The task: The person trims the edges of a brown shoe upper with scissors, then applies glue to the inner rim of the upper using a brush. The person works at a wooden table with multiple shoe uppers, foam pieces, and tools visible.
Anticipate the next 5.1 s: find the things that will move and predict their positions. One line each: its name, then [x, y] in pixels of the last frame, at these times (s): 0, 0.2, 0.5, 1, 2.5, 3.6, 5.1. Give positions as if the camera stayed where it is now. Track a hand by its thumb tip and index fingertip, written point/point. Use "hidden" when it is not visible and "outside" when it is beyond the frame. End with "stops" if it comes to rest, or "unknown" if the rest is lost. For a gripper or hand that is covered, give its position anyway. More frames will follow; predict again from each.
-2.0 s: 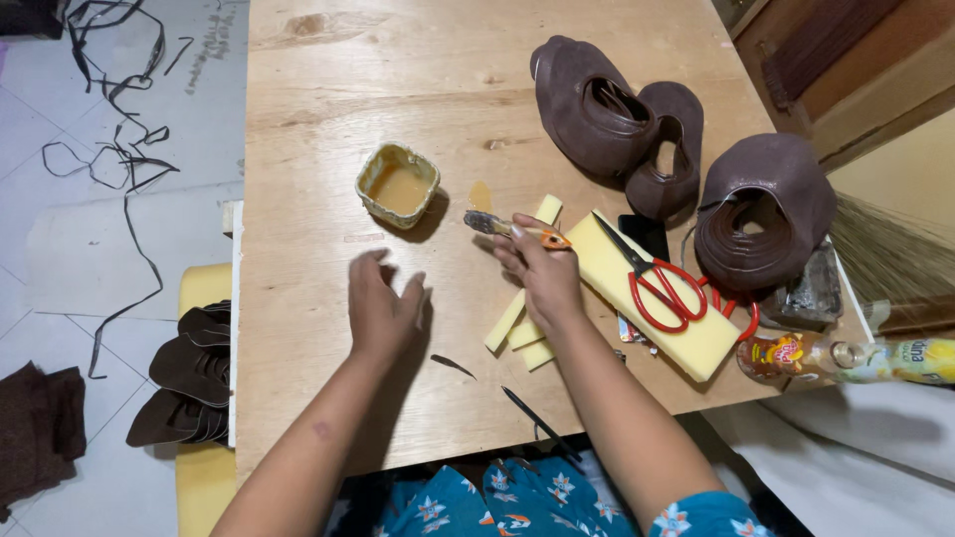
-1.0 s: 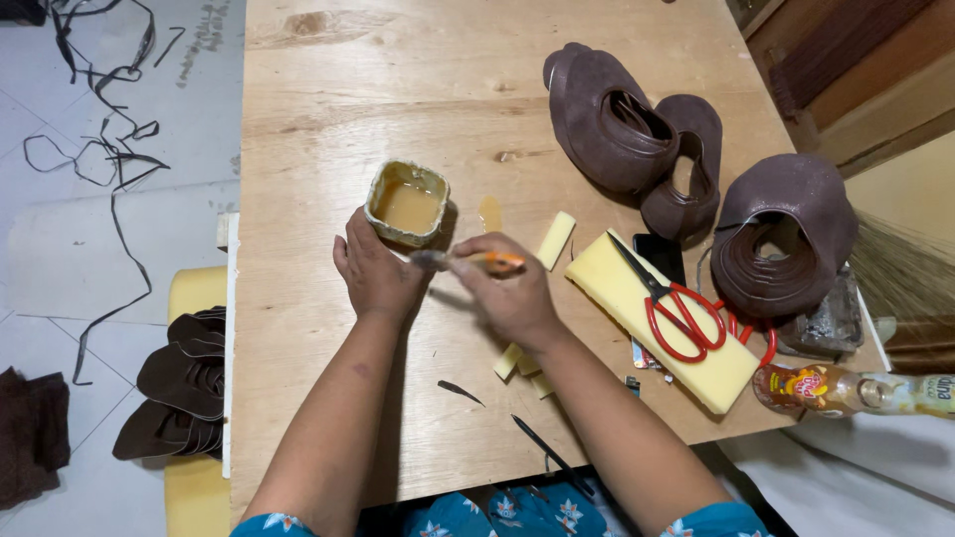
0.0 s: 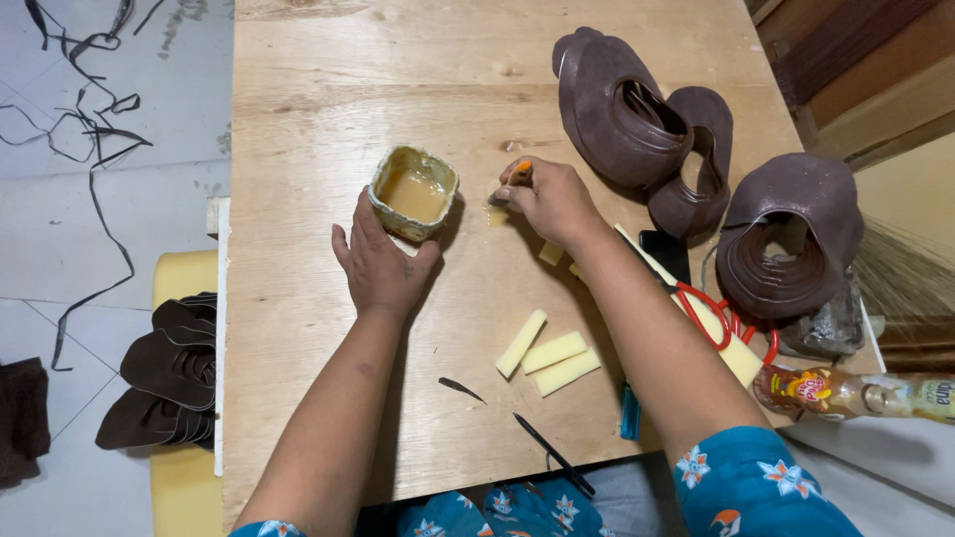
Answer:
glue brush with orange handle: [512, 182] [517, 201] [521, 170] [522, 212] [485, 231] [519, 152] [510, 145]
right hand: [501, 192]/[509, 182] [515, 197]/[518, 197] [515, 170]/[513, 161] [509, 217]/[510, 217] [469, 247]/[469, 226] [506, 155]/[504, 148] [504, 157]/[498, 149]

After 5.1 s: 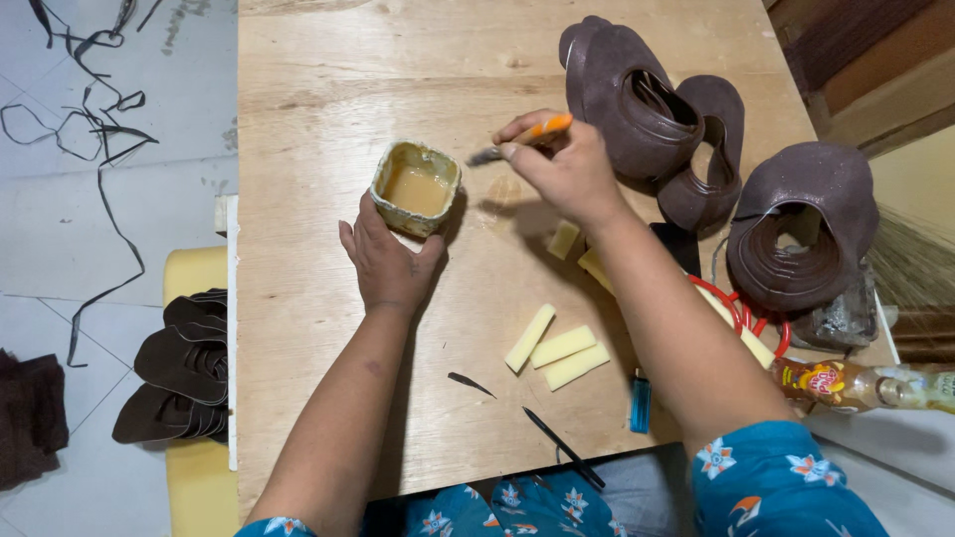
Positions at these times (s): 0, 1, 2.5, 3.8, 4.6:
glue brush with orange handle: [519, 140] [510, 197] [567, 209] [514, 193] [556, 293]
small square glue container: [415, 189] [416, 191] [417, 190] [410, 190] [403, 240]
left hand: [437, 240]/[367, 188] [442, 238]/[368, 193] [440, 238]/[369, 194] [437, 238]/[365, 194] [429, 293]/[361, 244]
right hand: [513, 153]/[507, 144] [496, 203]/[496, 192] [559, 201]/[557, 208] [509, 181]/[511, 185] [548, 301]/[550, 277]

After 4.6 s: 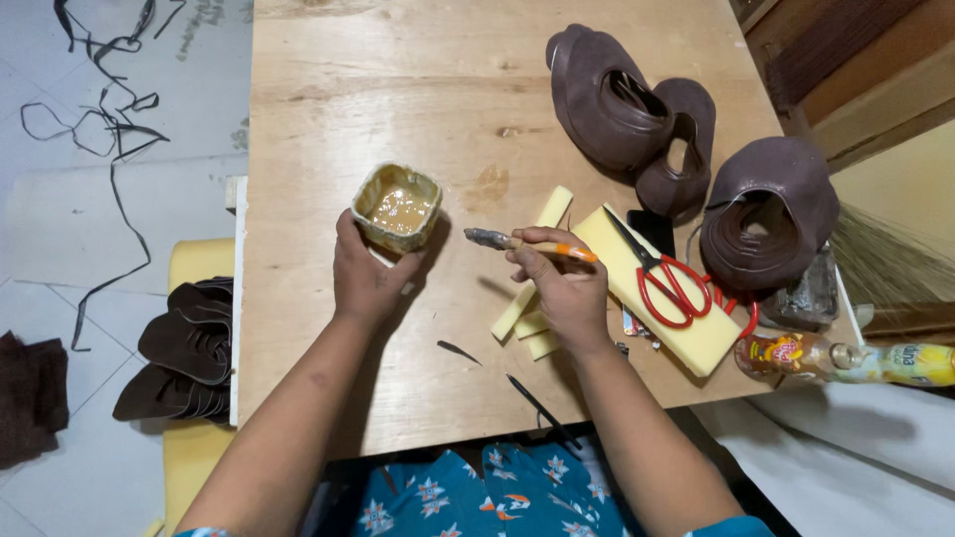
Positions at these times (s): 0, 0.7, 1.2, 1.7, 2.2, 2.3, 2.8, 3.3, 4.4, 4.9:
glue brush with orange handle: [530, 246] [477, 323] [535, 272] [472, 271] [444, 278] [440, 281] [479, 269] [548, 253] [543, 151] [528, 145]
small square glue container: [397, 207] [399, 296] [404, 302] [407, 297] [403, 298] [402, 300] [411, 304] stops
left hand: [419, 255]/[360, 211] [417, 338]/[355, 291] [431, 357]/[365, 286] [427, 347]/[363, 284] [427, 348]/[347, 285] [421, 344]/[347, 286] [397, 339]/[356, 289] [422, 348]/[363, 300] [437, 349]/[359, 283] [438, 341]/[358, 277]
right hand: [522, 252]/[525, 234] [481, 341]/[473, 331] [558, 246]/[542, 258] [458, 275]/[465, 267] [427, 274]/[436, 271] [425, 279]/[434, 275] [490, 238]/[487, 256] [539, 257]/[564, 246] [527, 149]/[532, 144] [505, 144]/[512, 141]

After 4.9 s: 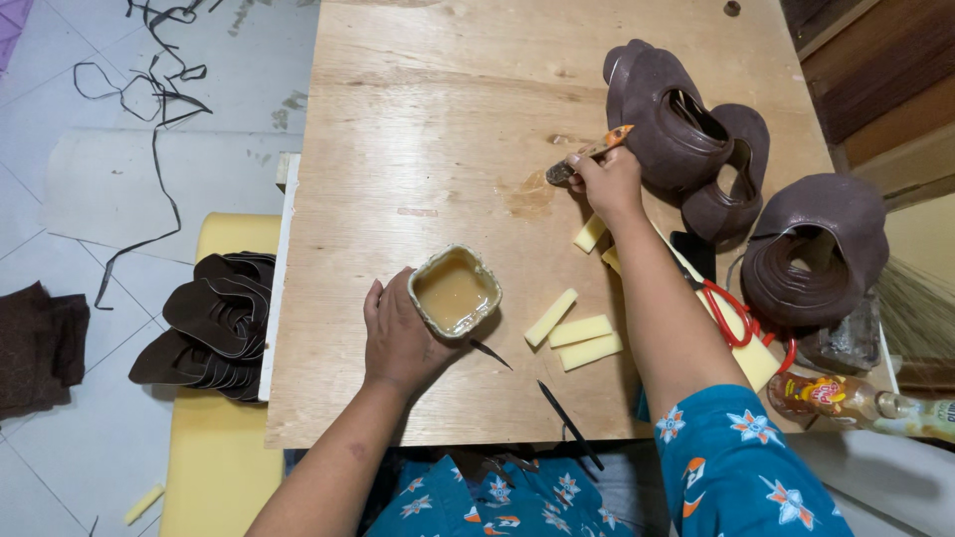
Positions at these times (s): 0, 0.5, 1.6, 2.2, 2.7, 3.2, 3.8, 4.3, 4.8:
glue brush with orange handle: [589, 154] [580, 157] [549, 162] [750, 186] [741, 205] [830, 403] [546, 442] [535, 432] [547, 405]
small square glue container: [454, 294] [454, 292] [453, 290] [473, 262] stops
brown leather shoe upper: [728, 173] [728, 173] [728, 173] [728, 173] [742, 170] [694, 247] [350, 467] [349, 431] [379, 358]
left hand: [480, 339]/[409, 265] [478, 340]/[411, 269] [479, 340]/[410, 270] [505, 327]/[444, 252] [429, 350]/[420, 354] [444, 421]/[432, 394] [452, 447]/[476, 432] [437, 413]/[447, 423] [321, 403]/[332, 411]
right hand: [567, 150]/[573, 148] [563, 153]/[565, 159] [534, 154]/[536, 160] [742, 208]/[749, 187] [752, 217]/[755, 200] [803, 369]/[802, 349] [501, 432]/[501, 423] [498, 432]/[491, 414] [510, 403]/[502, 387]

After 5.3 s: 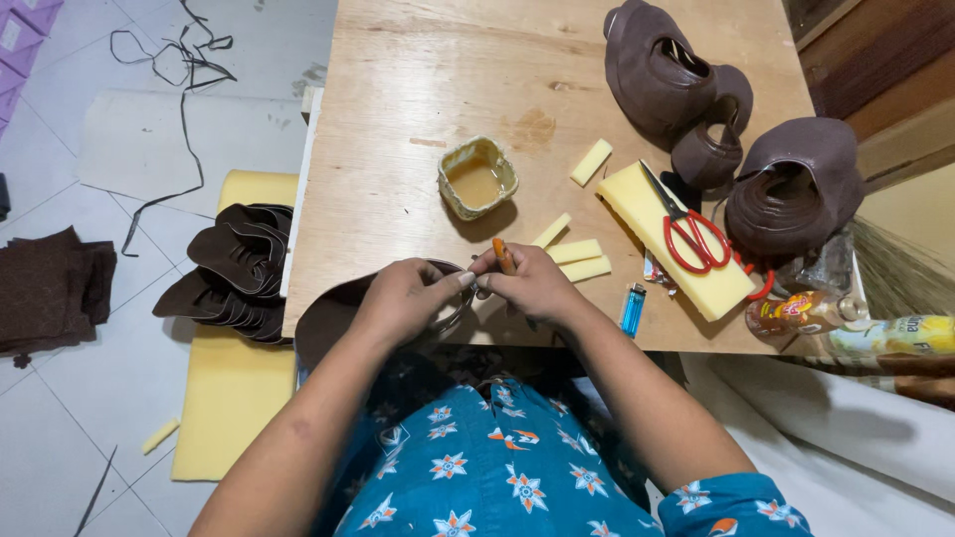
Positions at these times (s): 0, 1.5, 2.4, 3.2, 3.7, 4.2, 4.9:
glue brush with orange handle: [512, 274] [481, 203] [501, 165] [417, 242] [411, 240] [395, 244] [458, 241]
brown leather shoe upper: [373, 306] [376, 315] [376, 302] [375, 303] [375, 305] [375, 306] [368, 287]
left hand: [465, 279]/[441, 296] [404, 270]/[392, 260] [406, 252]/[384, 227] [413, 266]/[370, 220] [398, 258]/[360, 226] [397, 265]/[351, 228] [408, 266]/[392, 218]
right hand: [484, 280]/[476, 273] [467, 220]/[469, 210] [489, 179]/[493, 164] [414, 250]/[418, 232] [404, 250]/[406, 233] [397, 254]/[397, 237] [461, 248]/[462, 237]

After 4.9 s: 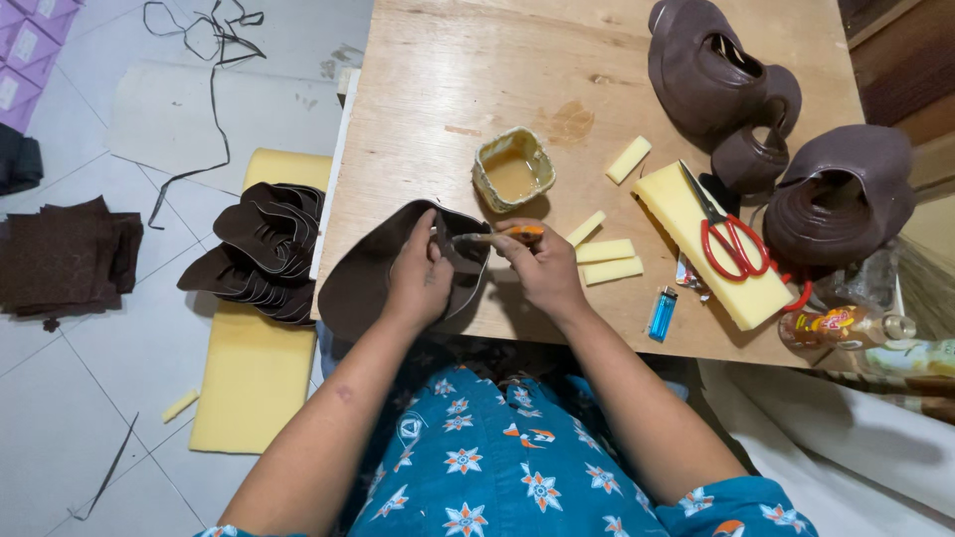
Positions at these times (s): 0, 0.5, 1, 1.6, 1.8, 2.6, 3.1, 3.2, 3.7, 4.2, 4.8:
glue brush with orange handle: [497, 234] [472, 245] [468, 243] [488, 238] [484, 254] [470, 244] [533, 154] [526, 157] [551, 158] [451, 227] [456, 240]
left hand: [444, 256]/[431, 207] [441, 262]/[425, 211] [426, 269]/[400, 219] [435, 270]/[416, 231] [430, 271]/[414, 233] [424, 255]/[418, 231] [423, 252]/[416, 220] [424, 252]/[413, 217] stops
right hand: [500, 242]/[500, 230] [474, 256]/[476, 241] [459, 254]/[462, 235] [490, 243]/[489, 239] [487, 254]/[481, 250] [474, 256]/[473, 245] [528, 156]/[536, 151] [517, 158]/[528, 152] [538, 170]/[545, 160] [447, 242]/[446, 222] [456, 252]/[455, 233]

